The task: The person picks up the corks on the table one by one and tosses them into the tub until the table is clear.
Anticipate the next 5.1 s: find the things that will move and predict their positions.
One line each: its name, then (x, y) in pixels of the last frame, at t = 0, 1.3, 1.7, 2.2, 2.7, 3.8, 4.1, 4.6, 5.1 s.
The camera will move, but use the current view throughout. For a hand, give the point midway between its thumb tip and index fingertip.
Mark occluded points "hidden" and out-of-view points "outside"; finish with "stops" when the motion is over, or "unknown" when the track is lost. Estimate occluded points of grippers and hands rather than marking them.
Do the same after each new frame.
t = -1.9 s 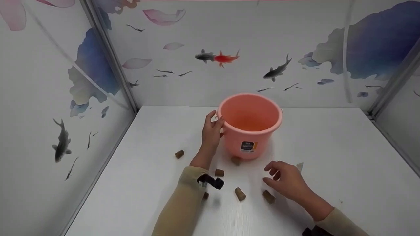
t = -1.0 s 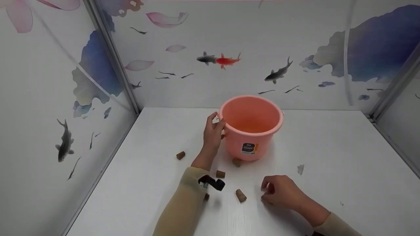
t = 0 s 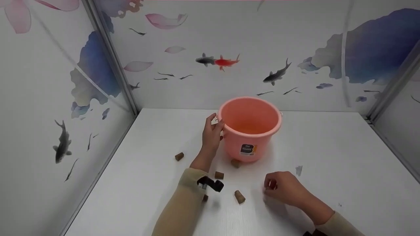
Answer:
brown cork: (271, 186) (302, 151) (308, 132) (301, 102) (281, 95) hidden hidden hidden hidden
right hand: (267, 191) (288, 152) (293, 131) (289, 103) (272, 98) (272, 98) (284, 107) (302, 112) (287, 110)

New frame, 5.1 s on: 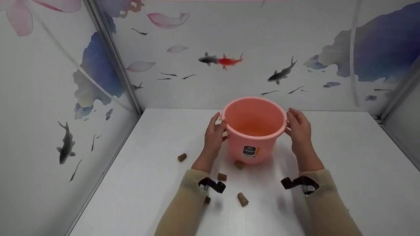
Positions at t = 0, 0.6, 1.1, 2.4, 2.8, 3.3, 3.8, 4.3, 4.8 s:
left hand: (226, 117) (226, 116) (226, 116) (210, 111) (221, 114) (213, 136) (191, 150) (191, 160) (191, 153)
right hand: (292, 110) (286, 111) (287, 112) stops

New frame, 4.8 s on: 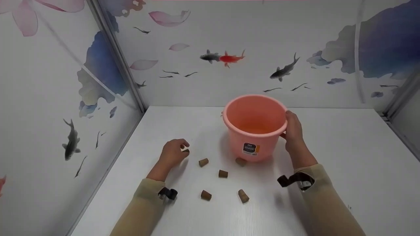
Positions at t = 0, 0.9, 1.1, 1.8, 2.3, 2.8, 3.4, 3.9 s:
brown cork: (185, 152) (187, 152) (188, 152) (195, 134) (207, 117) (216, 107) (241, 98) (253, 97)
left hand: (192, 150) (193, 155) (193, 154) (204, 136) (215, 118) (223, 107) (249, 100) (259, 100)

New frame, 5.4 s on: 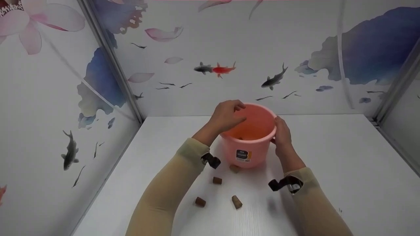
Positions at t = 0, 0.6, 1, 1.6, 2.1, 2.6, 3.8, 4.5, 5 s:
left hand: (249, 114) (225, 118) (216, 129) (199, 138) (197, 148) (203, 159) (207, 168) stops

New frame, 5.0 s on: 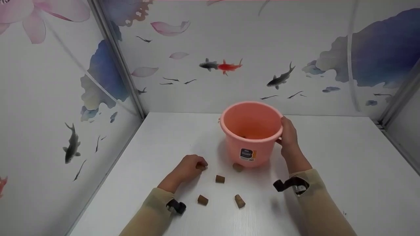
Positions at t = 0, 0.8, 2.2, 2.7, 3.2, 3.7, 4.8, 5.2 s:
brown cork: (202, 167) (201, 168) (202, 150) (205, 137) (207, 126) (213, 117) (239, 109) (246, 104)
left hand: (209, 167) (209, 168) (211, 150) (213, 138) (214, 126) (221, 117) (247, 109) (254, 105)

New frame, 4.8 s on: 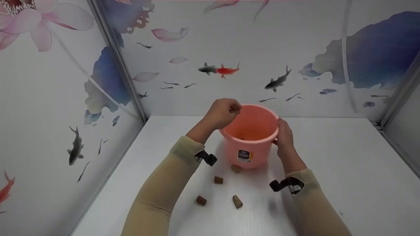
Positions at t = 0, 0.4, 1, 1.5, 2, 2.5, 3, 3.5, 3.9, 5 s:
brown cork: (235, 111) (242, 106) (251, 109) (251, 111) (250, 114) hidden hidden hidden hidden hidden
left hand: (243, 112) (250, 108) (258, 111) (258, 113) (257, 116) (255, 117) (256, 118) (246, 113) (244, 118) (234, 138)

